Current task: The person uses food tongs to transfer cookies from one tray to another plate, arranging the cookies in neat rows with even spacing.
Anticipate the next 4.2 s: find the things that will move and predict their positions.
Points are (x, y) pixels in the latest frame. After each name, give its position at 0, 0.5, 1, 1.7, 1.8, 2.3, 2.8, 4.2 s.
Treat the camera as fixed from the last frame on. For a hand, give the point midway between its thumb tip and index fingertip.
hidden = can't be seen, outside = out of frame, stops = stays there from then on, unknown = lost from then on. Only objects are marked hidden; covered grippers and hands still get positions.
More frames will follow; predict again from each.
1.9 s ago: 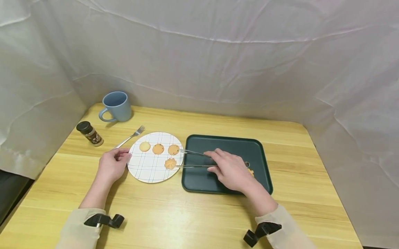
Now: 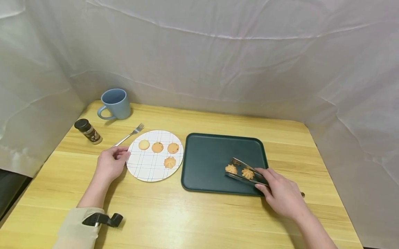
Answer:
metal food tongs: (260, 178) (260, 176) (260, 175) (259, 174) (259, 174) (252, 169) (238, 164) (190, 159)
flower-shaped cookie: (231, 169) (232, 167) (232, 164) (231, 164) (231, 164) (223, 159) (207, 156) (162, 158)
right hand: (256, 177) (257, 175) (256, 175) (257, 174) (257, 174) (251, 170) (235, 165) (189, 160)

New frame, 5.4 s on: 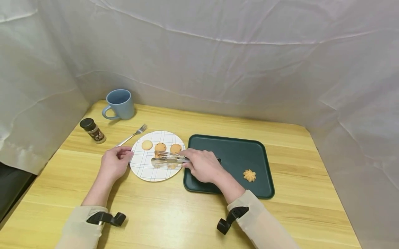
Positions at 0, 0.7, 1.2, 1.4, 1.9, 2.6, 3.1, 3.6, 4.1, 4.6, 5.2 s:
metal food tongs: (183, 159) (181, 158) (182, 157) (182, 155) (197, 155) (238, 158) (259, 166) (271, 174) (277, 183) stops
right hand: (181, 159) (180, 158) (181, 157) (182, 156) (195, 155) (234, 160) (254, 166) (267, 174) (273, 182) stops

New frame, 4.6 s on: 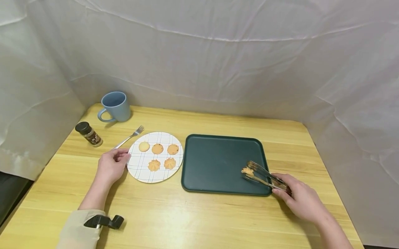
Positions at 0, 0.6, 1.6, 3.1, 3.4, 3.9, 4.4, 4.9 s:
metal food tongs: (276, 182) (277, 182) (273, 178) (244, 166) (235, 166) (219, 165) (202, 162) (184, 158)
flower-shaped cookie: (247, 172) (247, 171) (244, 167) (214, 160) (206, 161) (190, 163) (173, 161) (157, 158)
right hand: (272, 182) (273, 181) (271, 177) (240, 167) (232, 167) (215, 167) (199, 163) (182, 159)

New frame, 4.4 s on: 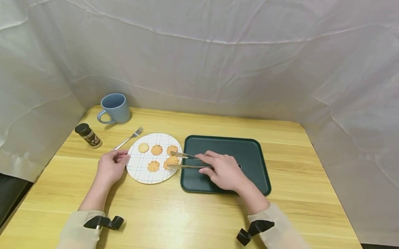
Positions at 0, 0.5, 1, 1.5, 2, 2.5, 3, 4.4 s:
metal food tongs: (201, 163) (183, 159) (169, 161) (164, 161) (162, 162) (166, 160) (179, 160) (268, 157)
flower-shaped cookie: (173, 162) (156, 159) (143, 161) (139, 163) stops
right hand: (198, 163) (182, 160) (168, 161) (162, 161) (161, 162) (164, 161) (178, 160) (264, 155)

